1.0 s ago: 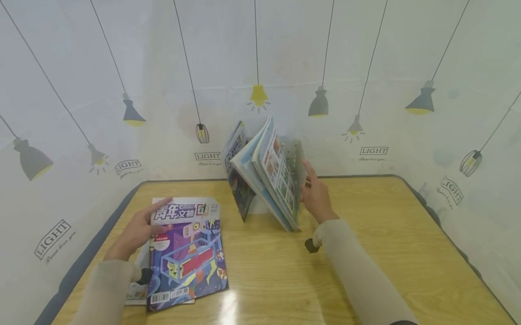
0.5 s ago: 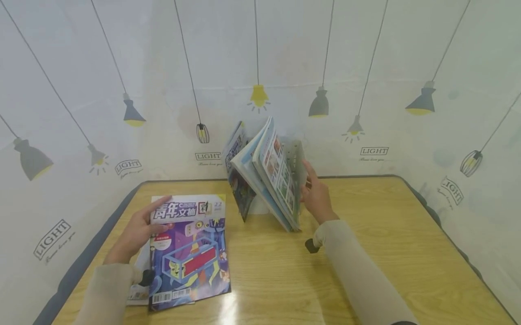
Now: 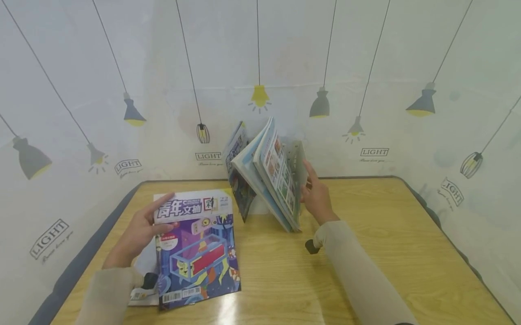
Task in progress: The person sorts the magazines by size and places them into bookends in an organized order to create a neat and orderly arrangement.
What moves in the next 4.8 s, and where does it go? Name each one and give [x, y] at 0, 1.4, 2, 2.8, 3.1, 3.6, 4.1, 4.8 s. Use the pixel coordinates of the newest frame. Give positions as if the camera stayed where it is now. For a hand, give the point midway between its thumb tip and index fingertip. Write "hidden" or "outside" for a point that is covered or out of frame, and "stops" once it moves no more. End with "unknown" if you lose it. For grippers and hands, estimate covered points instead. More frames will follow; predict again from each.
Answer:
purple illustrated magazine: [197, 250] [219, 232] [225, 221] [226, 209] [227, 204] [230, 200] [234, 195] [237, 195]
left hand: [179, 206] [197, 195] [202, 190] [208, 185] [211, 183] [215, 182] [220, 181] [227, 178]

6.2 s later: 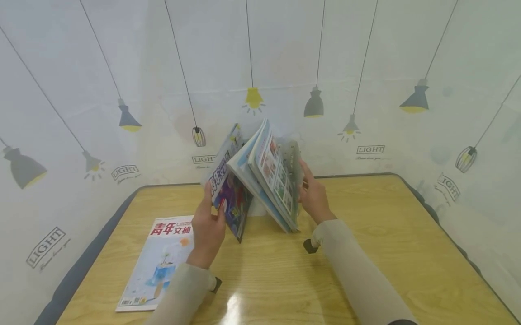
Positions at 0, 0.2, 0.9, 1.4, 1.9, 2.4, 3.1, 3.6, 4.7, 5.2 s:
left hand: [219, 192] [221, 191] [227, 183] [226, 181] [228, 178] [228, 177] [228, 181] [222, 188] [203, 199] [194, 200]

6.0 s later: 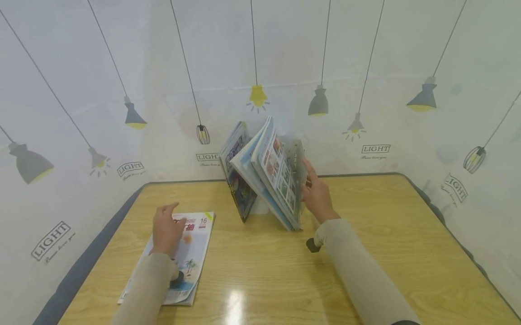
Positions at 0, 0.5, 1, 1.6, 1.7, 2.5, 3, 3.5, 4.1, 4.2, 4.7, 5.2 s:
white and blue magazine with red title: [177, 256] [177, 256] [170, 257] [170, 259] [171, 259] [174, 262] [173, 259] [177, 257] [188, 254] [190, 252] [195, 249] [196, 241]
left hand: [186, 208] [184, 218] [179, 226] [176, 227] [176, 227] [169, 225] [170, 217] [173, 215] [180, 210] [181, 209] [187, 209] [191, 203]

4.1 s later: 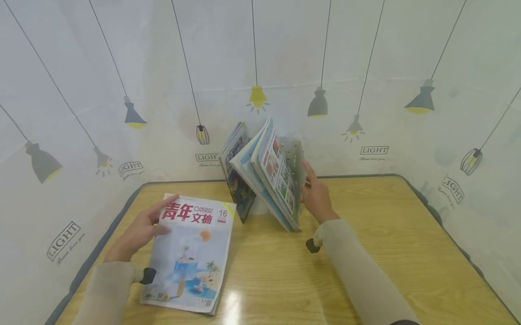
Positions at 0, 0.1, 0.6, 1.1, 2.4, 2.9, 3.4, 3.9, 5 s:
white and blue magazine with red title: [191, 252] [193, 251] [201, 248] [208, 241] [213, 242] [216, 240] [224, 228] [223, 214] [223, 186]
left hand: [180, 210] [181, 209] [187, 208] [190, 203] [196, 204] [200, 203] [201, 198] [200, 192] [205, 178]

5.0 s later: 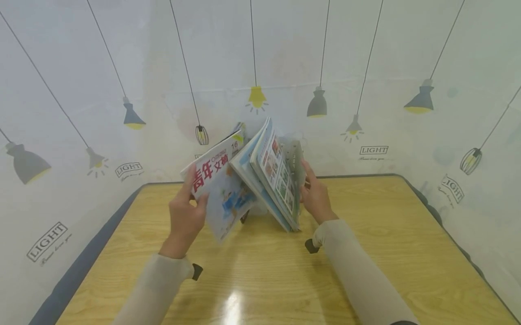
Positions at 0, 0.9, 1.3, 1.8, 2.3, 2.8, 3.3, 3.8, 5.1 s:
white and blue magazine with red title: [222, 186] [228, 176] [231, 175] [236, 182] [240, 187] stops
left hand: [204, 179] [213, 167] [217, 166] [223, 172] [228, 177] [229, 178] [228, 185] [229, 182] [233, 177]

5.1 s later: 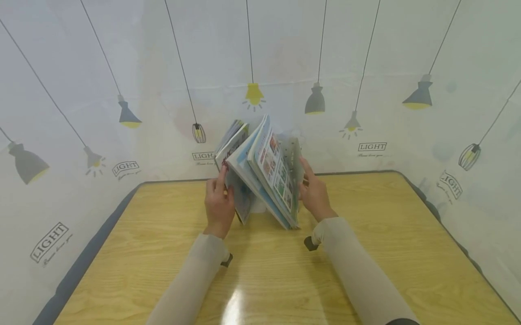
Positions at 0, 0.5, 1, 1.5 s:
left hand: [230, 175] [230, 176] [232, 183] [237, 192]

